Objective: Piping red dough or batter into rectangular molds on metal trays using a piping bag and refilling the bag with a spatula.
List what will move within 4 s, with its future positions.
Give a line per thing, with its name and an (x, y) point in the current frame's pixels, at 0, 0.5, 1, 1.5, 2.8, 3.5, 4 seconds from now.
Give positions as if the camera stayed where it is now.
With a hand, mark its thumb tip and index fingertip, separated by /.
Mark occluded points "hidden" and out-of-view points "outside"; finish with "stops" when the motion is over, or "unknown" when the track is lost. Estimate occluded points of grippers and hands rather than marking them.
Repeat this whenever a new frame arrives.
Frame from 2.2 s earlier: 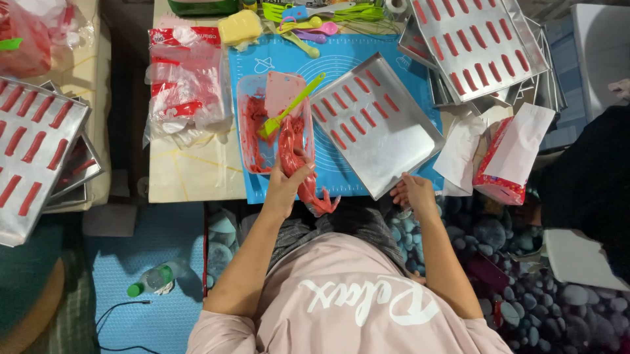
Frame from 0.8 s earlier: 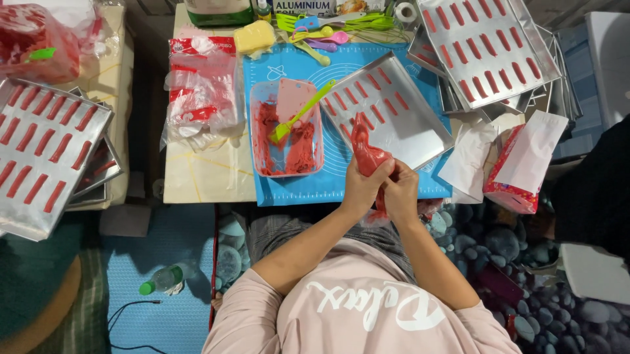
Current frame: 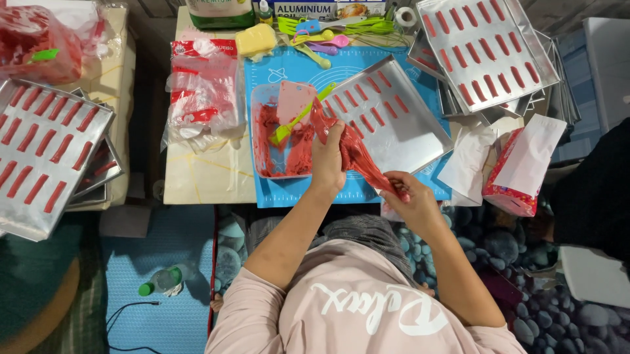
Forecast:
piping bag of red batter: (349, 148) (336, 167) (341, 170) (338, 174) (327, 157) (336, 155) (339, 160)
left hand: (341, 119)/(335, 132) (337, 154)/(324, 159) (391, 171)/(398, 176) (365, 164)/(381, 185) (336, 143)/(326, 133) (360, 156)/(346, 148) (366, 163)/(350, 159)
right hand: (380, 196)/(383, 177) (387, 189)/(377, 191) (384, 187)/(379, 205) (375, 190)/(373, 211) (374, 195)/(375, 218) (348, 177)/(353, 174) (356, 183)/(360, 191)

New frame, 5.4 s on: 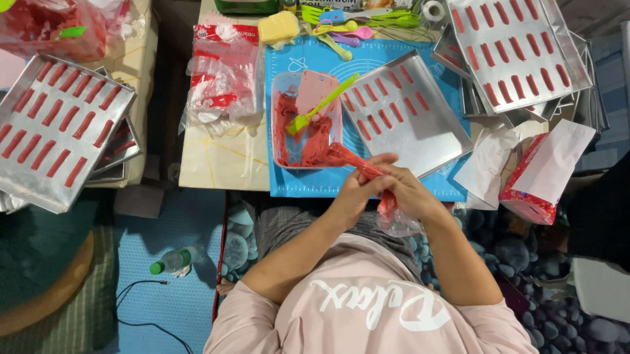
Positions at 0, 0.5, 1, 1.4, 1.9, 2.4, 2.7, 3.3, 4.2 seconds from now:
piping bag of red batter: (362, 167) (357, 156) (353, 151) (346, 145) (337, 141) (356, 149) (346, 140) stops
left hand: (395, 179)/(390, 155) (389, 143)/(389, 178) (368, 140)/(387, 161) (345, 130)/(362, 149) (345, 128)/(355, 150) (386, 166)/(367, 110) (362, 134)/(353, 131) (366, 136)/(354, 130) (358, 127)/(348, 127)
right hand: (380, 173)/(370, 182) (377, 172)/(378, 188) (378, 172)/(379, 190) (373, 178)/(376, 197) (389, 188)/(383, 201) (378, 165)/(372, 164) (377, 164)/(378, 169) (363, 170)/(368, 180) (362, 173)/(363, 170)

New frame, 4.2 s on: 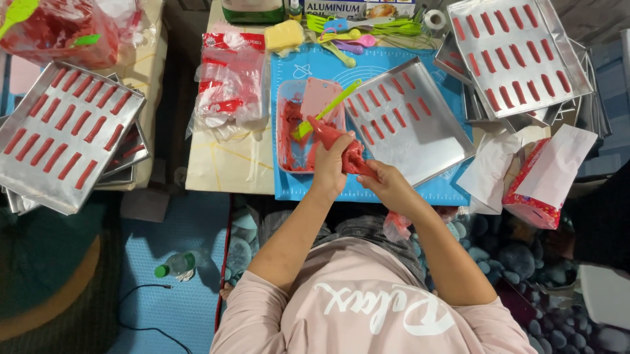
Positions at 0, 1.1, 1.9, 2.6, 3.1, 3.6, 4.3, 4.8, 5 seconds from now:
piping bag of red batter: (345, 150) (357, 145) (406, 167) (407, 173) stops
left hand: (356, 133)/(346, 134) (383, 143)/(371, 141) (423, 159)/(412, 163) (421, 165)/(411, 175) (414, 166)/(411, 175) (417, 163)/(410, 175) stops
right hand: (360, 179)/(360, 177) (370, 166)/(372, 188) (409, 192)/(424, 207) (419, 197)/(422, 202) (413, 196)/(420, 203) (412, 194)/(421, 203) (411, 194)/(423, 204) (412, 195)/(424, 208) (414, 198)/(427, 209)

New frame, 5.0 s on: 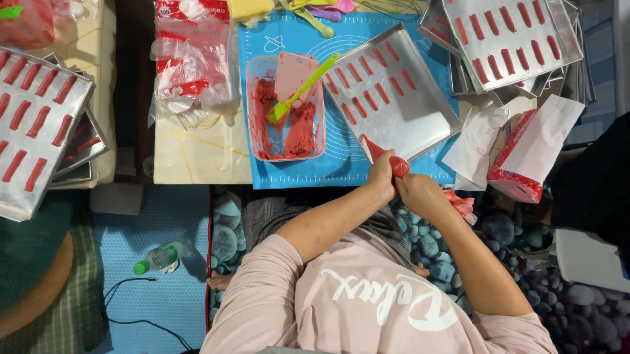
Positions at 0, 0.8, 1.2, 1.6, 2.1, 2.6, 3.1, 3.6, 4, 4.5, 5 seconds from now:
piping bag of red batter: (391, 160) (395, 168) (398, 171) (400, 173) (401, 175) (400, 175) (408, 174) (408, 161) (405, 157) stops
left hand: (398, 145)/(389, 160) (398, 149)/(390, 166) (399, 150)/(392, 167) (400, 154)/(393, 168) (400, 155)/(398, 168) (399, 155)/(400, 169) (405, 156)/(408, 170) (399, 141)/(399, 155) (396, 134)/(394, 151) stops
right hand: (396, 182)/(409, 193) (398, 191)/(413, 200) (401, 193)/(415, 203) (403, 194)/(417, 206) (408, 199)/(419, 202) (404, 193)/(417, 203) (411, 189)/(426, 203) (404, 176)/(416, 169) (405, 172)/(415, 167) stops

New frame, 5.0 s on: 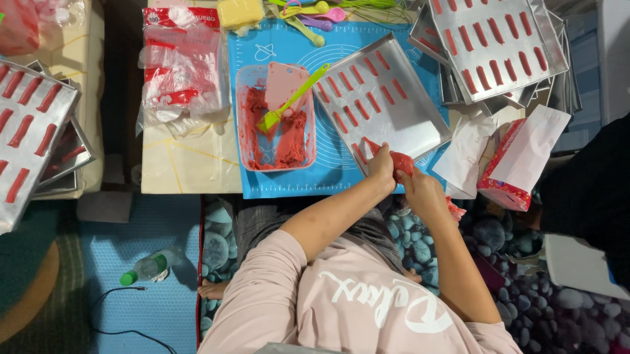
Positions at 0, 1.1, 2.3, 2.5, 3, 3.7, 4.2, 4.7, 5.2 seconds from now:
piping bag of red batter: (398, 161) (405, 169) (411, 179) (411, 180) (411, 179) (419, 169) (412, 152) stops
left hand: (389, 141)/(391, 153) (392, 146)/(401, 158) (395, 156)/(405, 168) (396, 156)/(404, 168) (397, 156)/(404, 167) (401, 145)/(414, 157) (393, 131)/(404, 142) (393, 134)/(401, 143) (397, 135)/(404, 145)
right hand: (401, 174)/(413, 171) (404, 182)/(417, 181) (411, 192)/(421, 193) (410, 193)/(420, 194) (410, 192)/(420, 196) (420, 185)/(429, 188) (413, 163)/(422, 168) stops

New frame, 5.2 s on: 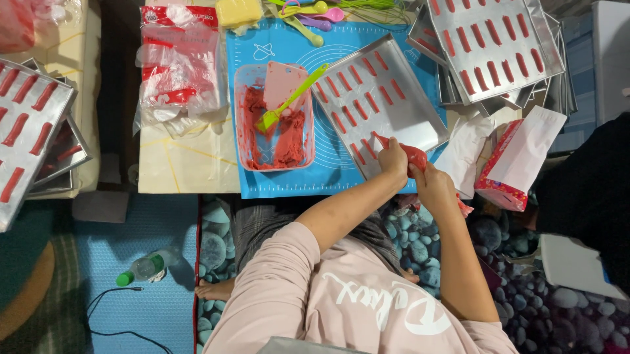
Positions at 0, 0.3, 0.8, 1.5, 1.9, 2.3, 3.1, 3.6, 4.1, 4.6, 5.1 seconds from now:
piping bag of red batter: (411, 154) (413, 157) (417, 164) (420, 171) (422, 173) (422, 173) (429, 171) (424, 148) (422, 148) (422, 149) (427, 154)
left hand: (395, 136)/(403, 146) (396, 139)/(406, 147) (401, 146)/(412, 153) (404, 150)/(418, 158) (405, 153)/(419, 162) (406, 153)/(420, 162) (408, 146)/(421, 156) (400, 130)/(413, 136) (397, 131)/(409, 137) (398, 132)/(411, 139) (404, 136)/(417, 144)
right hand: (411, 167)/(422, 172) (413, 170)/(421, 176) (414, 177)/(426, 185) (416, 184)/(427, 188) (421, 186)/(430, 193) (420, 184)/(428, 193) (429, 185)/(436, 188) (423, 161)/(431, 165) (421, 160)/(429, 168) (421, 160)/(430, 165) (425, 165)/(434, 171)

